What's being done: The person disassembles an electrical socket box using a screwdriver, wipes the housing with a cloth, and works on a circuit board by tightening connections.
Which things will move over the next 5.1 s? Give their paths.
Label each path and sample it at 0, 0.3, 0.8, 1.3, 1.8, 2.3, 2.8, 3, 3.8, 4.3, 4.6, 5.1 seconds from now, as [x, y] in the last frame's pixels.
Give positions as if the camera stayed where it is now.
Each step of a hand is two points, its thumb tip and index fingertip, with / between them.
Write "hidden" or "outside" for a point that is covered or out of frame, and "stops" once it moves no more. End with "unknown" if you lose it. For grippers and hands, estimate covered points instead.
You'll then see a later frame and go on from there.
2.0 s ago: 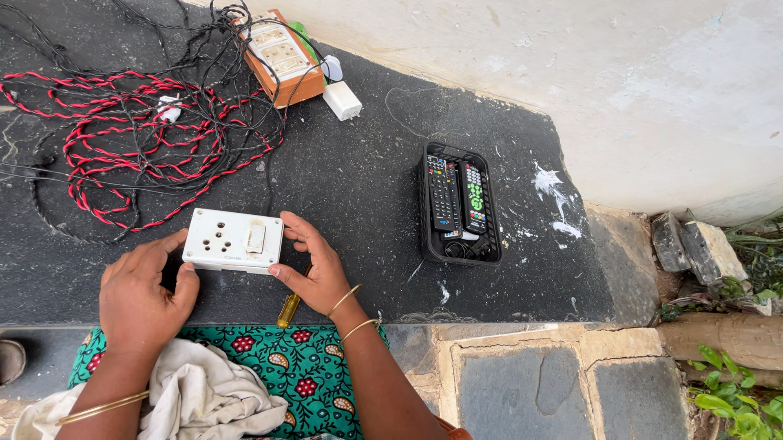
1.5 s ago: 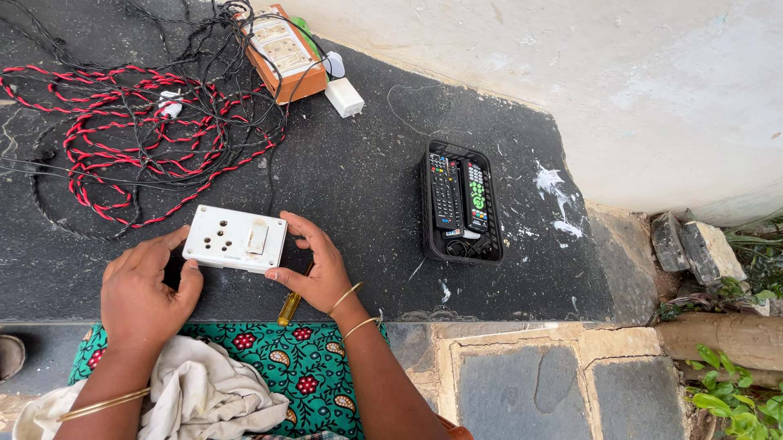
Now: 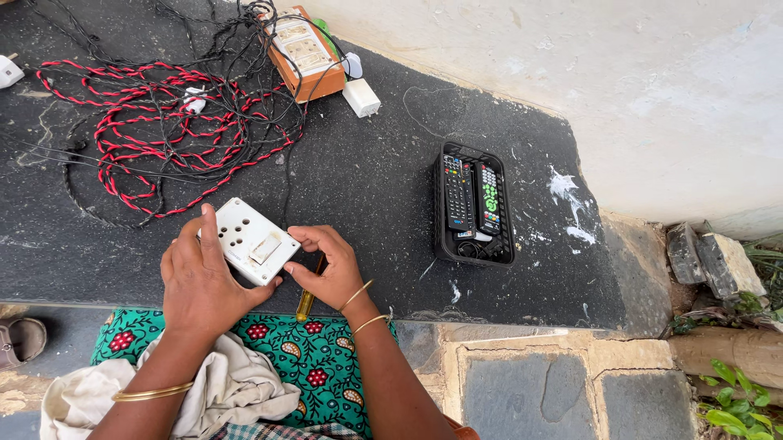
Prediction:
white socket box with switch: [251, 241] [252, 239] [268, 253] [268, 253] [277, 253] [277, 252] [277, 252] [278, 251] [263, 246] [292, 237] stops
left hand: [276, 287]/[199, 207] [274, 290]/[192, 212] [242, 296]/[210, 208] [219, 294]/[214, 222] [223, 286]/[216, 231] [223, 289]/[214, 233] [221, 289]/[216, 231] [224, 289]/[219, 231] [221, 284]/[219, 195] [218, 252]/[202, 158] [228, 244]/[223, 180] [231, 254]/[231, 201]
right hand: [286, 267]/[292, 231] [272, 285]/[285, 224] [266, 289]/[276, 220] [256, 274]/[260, 219] [230, 288]/[254, 216] [234, 291]/[257, 215] [240, 296]/[255, 220] [240, 294]/[256, 218] [233, 288]/[242, 206] [355, 392]/[335, 369] outside outside

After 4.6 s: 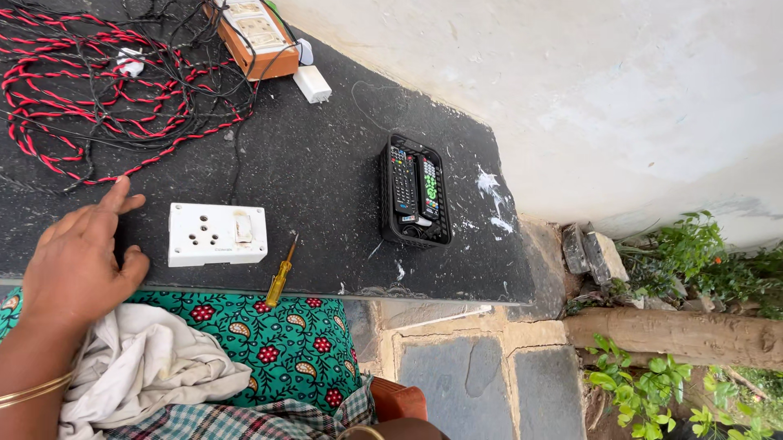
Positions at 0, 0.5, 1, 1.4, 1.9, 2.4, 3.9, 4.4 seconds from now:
left hand: [128, 253]/[119, 180] [133, 265]/[131, 204] [128, 258]/[108, 214] [127, 257]/[119, 237] [132, 266]/[125, 249] [142, 280]/[133, 266] [148, 291]/[98, 229] [60, 128]/outside
right hand: outside outside [304, 300]/[312, 297] [264, 253]/[269, 244] [256, 268]/[266, 262] [254, 268]/[257, 262] [261, 263]/[272, 218] [294, 220]/[303, 200]

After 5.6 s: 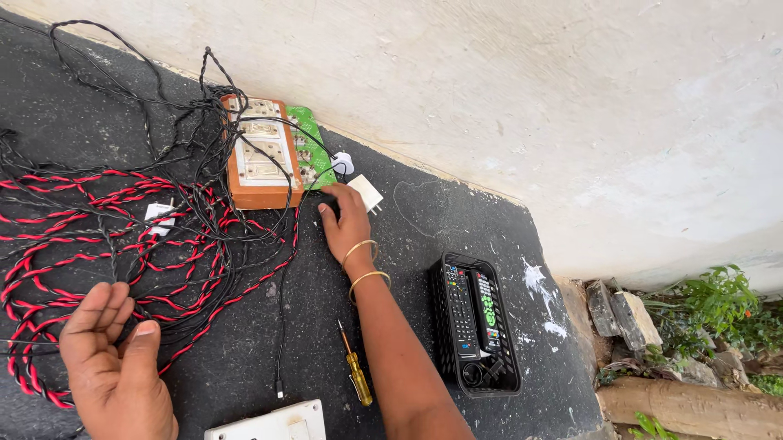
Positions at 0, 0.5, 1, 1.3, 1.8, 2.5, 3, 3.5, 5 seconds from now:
yellow-handled screwdriver: [355, 367] [355, 367] [355, 367] [355, 367] [355, 367] [355, 367] [355, 367] [355, 367] [428, 434]
green switch plate with white sockets: [310, 147] [310, 143] [324, 188] [322, 200] [326, 188] [348, 197] [313, 196] [422, 325] outside
orange switch box with white face: [262, 152] [262, 152] [262, 152] [262, 152] [262, 152] [296, 193] [299, 196] [293, 208] [293, 208]
left hand: [153, 326]/[100, 292] [160, 321]/[127, 289] [160, 327]/[127, 297] [159, 336]/[128, 308] [159, 339]/[133, 308] [162, 345]/[136, 314] [162, 344]/[142, 310] [158, 382]/[130, 352] outside
right hand: [323, 207]/[326, 188] [325, 187]/[323, 166] [337, 233]/[330, 220] [360, 236]/[358, 229] [342, 208]/[346, 197] [337, 215]/[349, 214] [337, 194]/[327, 178] [473, 288]/[472, 276] outside/[420, 434]

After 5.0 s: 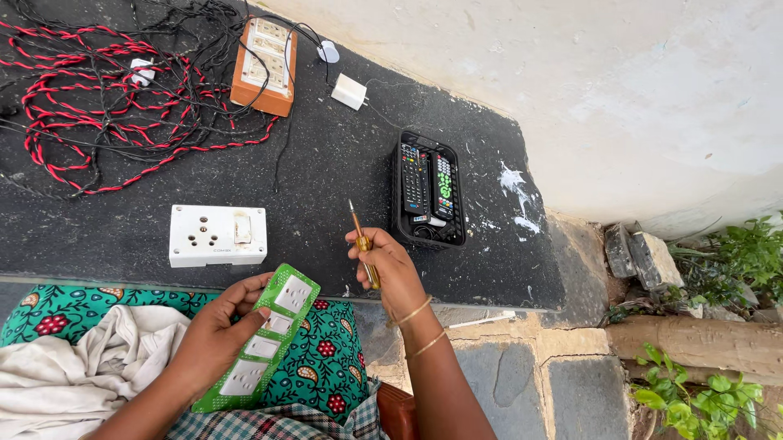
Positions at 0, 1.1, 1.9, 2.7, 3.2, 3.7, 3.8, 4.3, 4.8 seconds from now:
yellow-handled screwdriver: [363, 247] [319, 346] [320, 342] [321, 342] [321, 343] [322, 329] hidden hidden hidden
green switch plate with white sockets: [261, 342] [271, 340] [275, 341] [278, 338] [286, 332] [288, 332] [288, 332] [288, 330] [283, 346]
left hand: [269, 311]/[276, 277] [272, 322]/[277, 285] [275, 326]/[281, 285] [279, 323]/[284, 286] [278, 325]/[289, 282] [281, 328]/[293, 283] [281, 326]/[291, 283] [284, 327]/[292, 286] [295, 307]/[283, 314]
right hand: [366, 253]/[351, 237] [319, 324]/[291, 322] [325, 319]/[290, 322] [326, 318]/[290, 323] [326, 320]/[291, 322] [314, 330]/[305, 307] [313, 334]/[304, 307] [321, 332]/[312, 312] [319, 347]/[305, 321]

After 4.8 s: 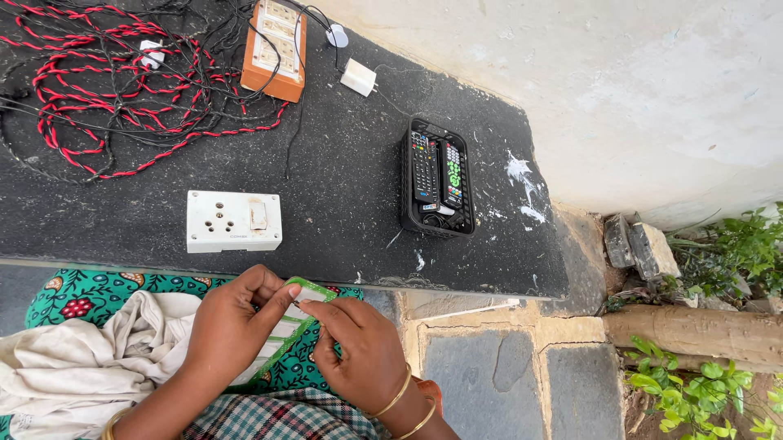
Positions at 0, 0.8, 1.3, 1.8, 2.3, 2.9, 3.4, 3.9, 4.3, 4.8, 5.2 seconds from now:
white socket box with switch: [234, 221] [234, 221] [234, 221] [216, 197] [228, 164] stops
yellow-handled screwdriver: hidden [112, 275] [222, 250] [201, 254] [238, 240] [256, 296] [270, 317] [271, 311] [276, 311] [276, 310] [283, 303]
green switch plate with white sockets: [284, 330] [178, 349] [190, 341] [185, 346] [190, 342] [200, 335] [213, 317] [224, 330] [223, 332] [226, 329] [228, 328]
left hand: [294, 291]/[282, 299] [122, 282]/[163, 285] [160, 281]/[177, 283] [159, 287]/[170, 291] [183, 299]/[188, 275] [199, 301]/[200, 270] [206, 303]/[195, 260] [224, 314]/[221, 280] stops
right hand: [320, 331]/[306, 305] [119, 305]/[120, 285] [228, 254]/[225, 268] [182, 262]/[197, 229] [239, 253]/[234, 237] [253, 309]/[247, 287] [283, 314]/[261, 307] [278, 314]/[253, 293] [277, 318]/[253, 293] [274, 315]/[263, 302] [274, 314]/[265, 299]

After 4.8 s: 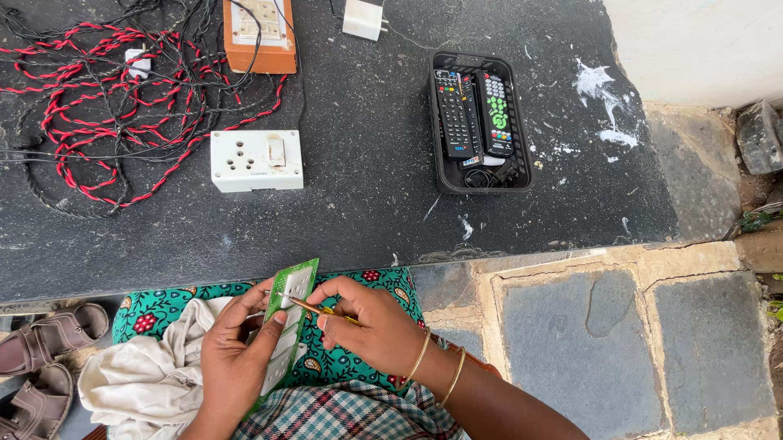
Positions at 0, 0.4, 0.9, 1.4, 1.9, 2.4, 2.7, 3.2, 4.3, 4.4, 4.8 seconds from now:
yellow-handled screwdriver: [323, 312] [330, 304] [330, 307] [331, 307] [307, 305] [305, 306] [315, 309] [333, 308] [310, 308] [295, 296] [301, 281]
green switch plate with white sockets: [283, 330] [285, 328] [283, 332] [280, 338] [279, 338] [281, 339] [282, 339] [281, 341] [268, 339] stops
left hand: [284, 316]/[277, 280] [284, 314]/[275, 279] [266, 308]/[277, 285] [264, 300]/[277, 297] [266, 300]/[277, 295] [268, 302]/[279, 295] [267, 301]/[279, 294] [280, 303]/[277, 297] [265, 289]/[268, 287] [256, 282]/[263, 282] [232, 277]/[256, 273]
right hand: [321, 318]/[310, 304] [322, 316]/[310, 301] [316, 314]/[313, 301] [319, 318]/[316, 303] [318, 314]/[317, 304] [313, 316]/[310, 303] [314, 321]/[311, 302] [327, 322]/[300, 304] [305, 319]/[299, 302] [301, 317]/[294, 302] [310, 293]/[305, 274]

